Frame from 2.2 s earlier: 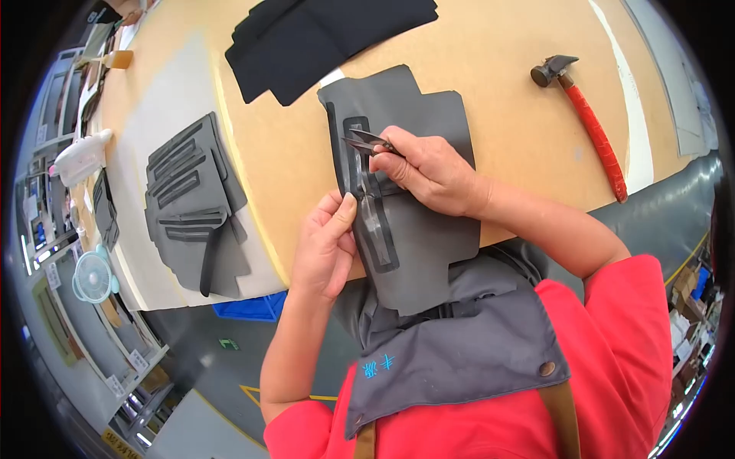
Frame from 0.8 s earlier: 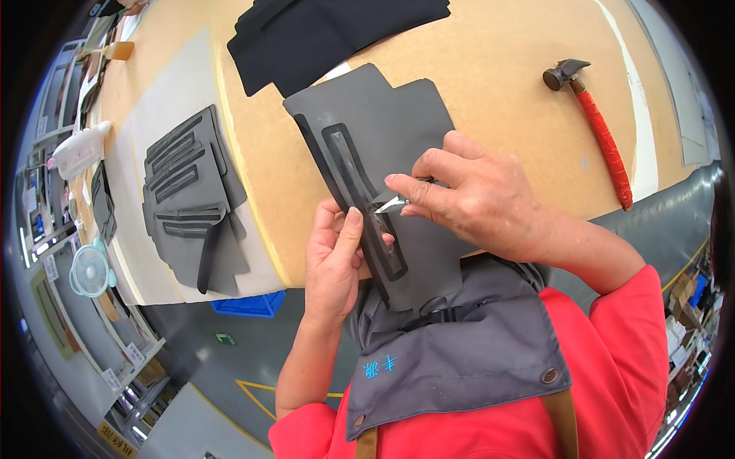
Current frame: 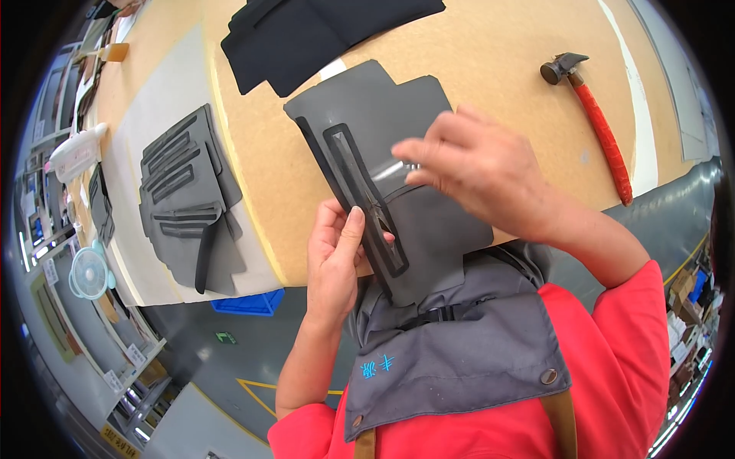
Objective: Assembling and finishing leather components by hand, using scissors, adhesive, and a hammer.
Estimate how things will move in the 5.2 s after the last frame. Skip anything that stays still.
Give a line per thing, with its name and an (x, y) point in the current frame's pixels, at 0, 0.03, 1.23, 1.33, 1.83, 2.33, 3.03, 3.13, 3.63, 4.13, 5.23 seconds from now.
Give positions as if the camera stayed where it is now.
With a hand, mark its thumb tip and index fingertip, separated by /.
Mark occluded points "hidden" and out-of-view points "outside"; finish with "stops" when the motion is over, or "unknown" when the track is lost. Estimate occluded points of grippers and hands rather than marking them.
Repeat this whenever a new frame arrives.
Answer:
grey leather panel with slot: (396, 193) (397, 192) (382, 142) (408, 170) (410, 151) (409, 152) (402, 151) (401, 144) (379, 159) (370, 163) (404, 156)
grey thread snips: (404, 168) (401, 159) (411, 172) (412, 134) (402, 196) (397, 197) (392, 194) (406, 181) (420, 141) (382, 130) (431, 227)
left hand: (356, 208)/(363, 202) (355, 207)/(363, 202) (333, 161)/(342, 166) (341, 179)/(352, 183) (349, 192)/(357, 187) (358, 201)/(366, 193) (357, 200)/(361, 186) (356, 193)/(361, 178) (357, 215)/(350, 194) (364, 228)/(356, 212) (396, 240)/(392, 234)
right hand: (414, 183)/(410, 154) (411, 175)/(415, 141) (387, 191)/(413, 179) (385, 154)/(409, 152) (420, 194)/(402, 201) (409, 192)/(398, 217) (408, 192)/(396, 194) (415, 187)/(402, 185) (383, 154)/(424, 158) (367, 145)/(372, 130) (435, 224)/(431, 230)

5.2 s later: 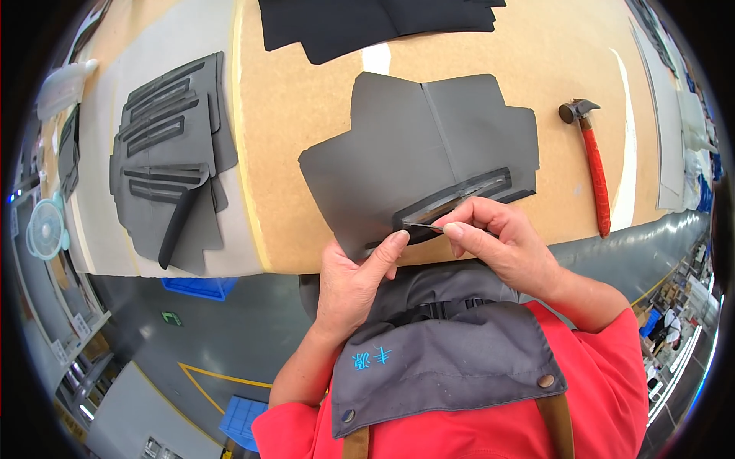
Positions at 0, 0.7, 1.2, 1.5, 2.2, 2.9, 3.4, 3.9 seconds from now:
grey leather panel with slot: (423, 155) (421, 156) (453, 157) (453, 209) (427, 216) (426, 217) stops
grey thread snips: (439, 229) (434, 226) (477, 209) (373, 179) (432, 137) (431, 148) (436, 184) (436, 185)
left hand: (401, 237)/(397, 231) (402, 232)/(398, 232) (414, 99)/(381, 32) outside (367, 188)/(356, 160) (383, 193)/(379, 183) (387, 195)/(383, 186) (386, 196)/(384, 189)
right hand: (447, 227)/(436, 233) (445, 226)/(436, 232) (459, 211)/(457, 214) (400, 174)/(384, 162) (417, 157)/(423, 151) (433, 165)/(425, 146) (435, 191)/(438, 184) (437, 188)/(442, 185)

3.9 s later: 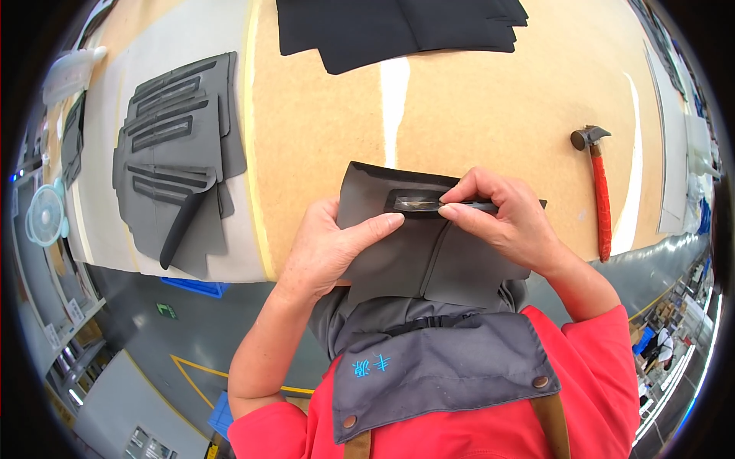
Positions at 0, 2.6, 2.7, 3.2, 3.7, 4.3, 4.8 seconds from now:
grey leather panel with slot: (436, 241) hidden (437, 242) (439, 222) (442, 205) (442, 208) (438, 234)
grey thread snips: (446, 205) (447, 207) (447, 206) (440, 154) (438, 223) (436, 226) (511, 95)
right hand: (447, 210)/(451, 206) (443, 208)/(449, 208) (446, 209)/(451, 207) (438, 166)/(425, 161) (450, 222)/(441, 228) (448, 225)/(442, 232) (494, 144)/(493, 117)

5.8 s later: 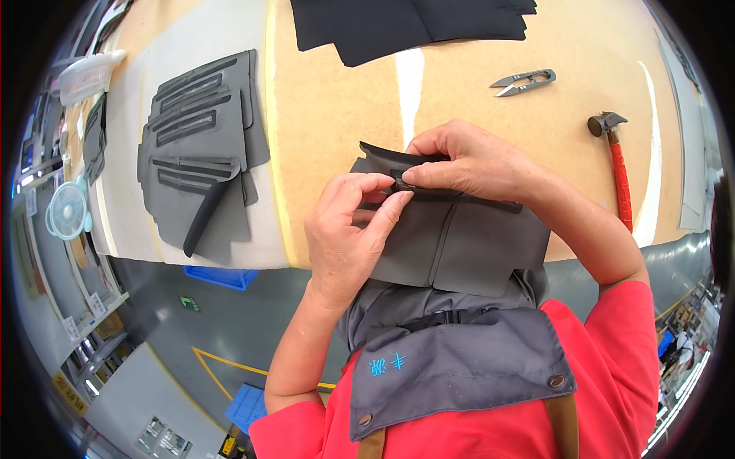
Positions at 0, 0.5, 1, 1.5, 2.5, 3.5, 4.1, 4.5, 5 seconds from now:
grey thread snips: (524, 83) (524, 83) (524, 83) (508, 84) (418, 177) (483, 101) stops
left hand: (398, 195)/(388, 182) (387, 183)/(382, 183) (377, 178)/(372, 182) (380, 179)/(374, 182) (387, 183)/(380, 186) (383, 184)/(377, 185) (372, 187)/(366, 188) (380, 181)/(370, 185) (372, 182)/(366, 187)
right hand: (409, 179)/(410, 180) (424, 170)/(420, 146) (428, 194)/(421, 177) (516, 95)/(510, 71) (437, 185)/(432, 166) (431, 215)/(413, 185) (423, 219)/(414, 193) stops

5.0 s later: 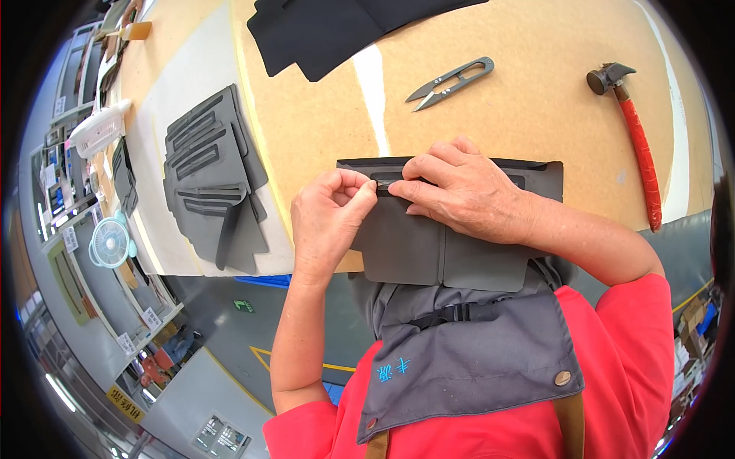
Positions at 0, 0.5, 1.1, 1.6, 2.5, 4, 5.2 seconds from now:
grey leather panel with slot: (443, 229) (444, 227) (450, 212) (448, 211) (446, 203) (451, 180) (435, 206)
left hand: (368, 183)/(364, 188) (372, 181)/(355, 174) (364, 169)/(355, 160) (463, 155)/(452, 144) (475, 160)/(472, 160) (461, 209)/(462, 200) (435, 231)/(435, 222)
right hand: (421, 214)/(405, 191) (422, 207)/(404, 186) (542, 172)/(548, 135) (503, 158)/(509, 146) (497, 160)/(504, 154) (505, 140)/(516, 144) (415, 166)/(409, 143)

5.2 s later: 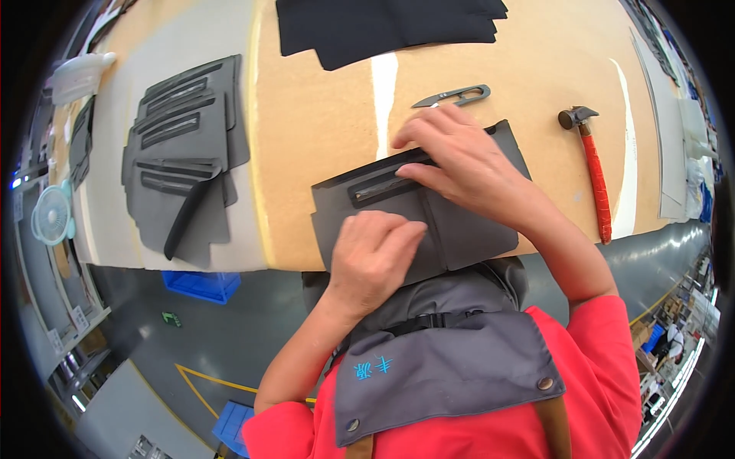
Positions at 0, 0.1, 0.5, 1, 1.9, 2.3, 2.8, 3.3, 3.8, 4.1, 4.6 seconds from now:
grey leather panel with slot: (423, 207) (423, 212) (428, 225) stops
left hand: (411, 236)/(418, 225) (374, 230)/(371, 211) (381, 220)/(367, 187) (374, 209)/(367, 182) (365, 186)/(357, 183) (364, 187)/(356, 180) (362, 185)/(351, 179) (364, 178)/(351, 178) (366, 178)/(354, 178) (367, 178)/(355, 177) (358, 208)/(372, 181)
right hand: (407, 168)/(408, 145) (399, 174)/(397, 149) (412, 176)/(419, 169) (409, 180)/(419, 167) (407, 191)/(399, 179) (417, 196)/(393, 181) (419, 203)/(387, 181) (414, 206)/(392, 182) stops

